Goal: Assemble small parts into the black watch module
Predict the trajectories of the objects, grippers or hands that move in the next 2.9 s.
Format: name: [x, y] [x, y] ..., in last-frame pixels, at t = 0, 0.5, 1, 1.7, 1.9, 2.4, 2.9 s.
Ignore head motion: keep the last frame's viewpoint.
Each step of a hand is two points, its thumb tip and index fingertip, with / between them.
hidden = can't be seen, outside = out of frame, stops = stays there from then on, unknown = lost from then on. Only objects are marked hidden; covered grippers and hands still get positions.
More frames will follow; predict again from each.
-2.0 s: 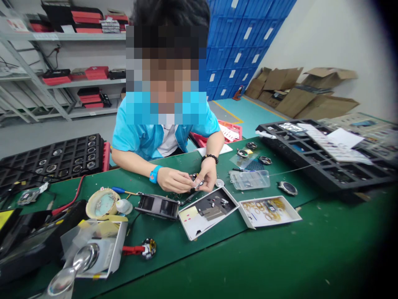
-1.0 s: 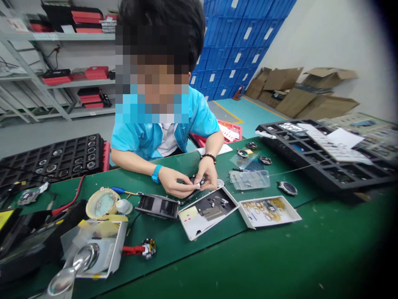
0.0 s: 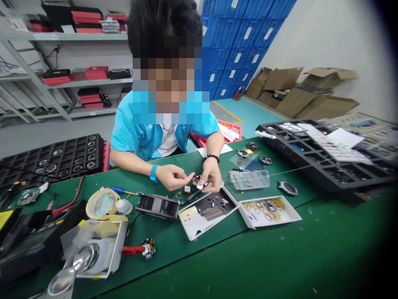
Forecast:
black and silver watch module: [203, 184] [197, 185] [195, 188] [194, 189] [193, 188] [191, 192] [191, 193]
left hand: [177, 167]/[181, 167] [190, 185]/[195, 194] [189, 185]/[194, 190] [184, 181]/[190, 187] [182, 183]/[188, 189] [180, 187]/[184, 194] [174, 155]/[178, 165]
right hand: [199, 184]/[201, 191] [194, 182]/[194, 188] [196, 185]/[196, 194] [194, 187]/[194, 194] [193, 185]/[193, 193] [190, 186]/[191, 195] [192, 190]/[193, 198]

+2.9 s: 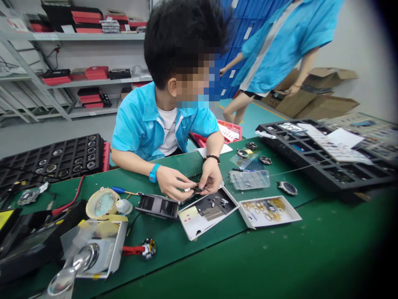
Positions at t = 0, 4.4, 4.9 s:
black and silver watch module: [198, 189] [207, 185] [208, 184]
left hand: [181, 153]/[186, 162] [188, 185]/[194, 194] [184, 181]/[191, 195]

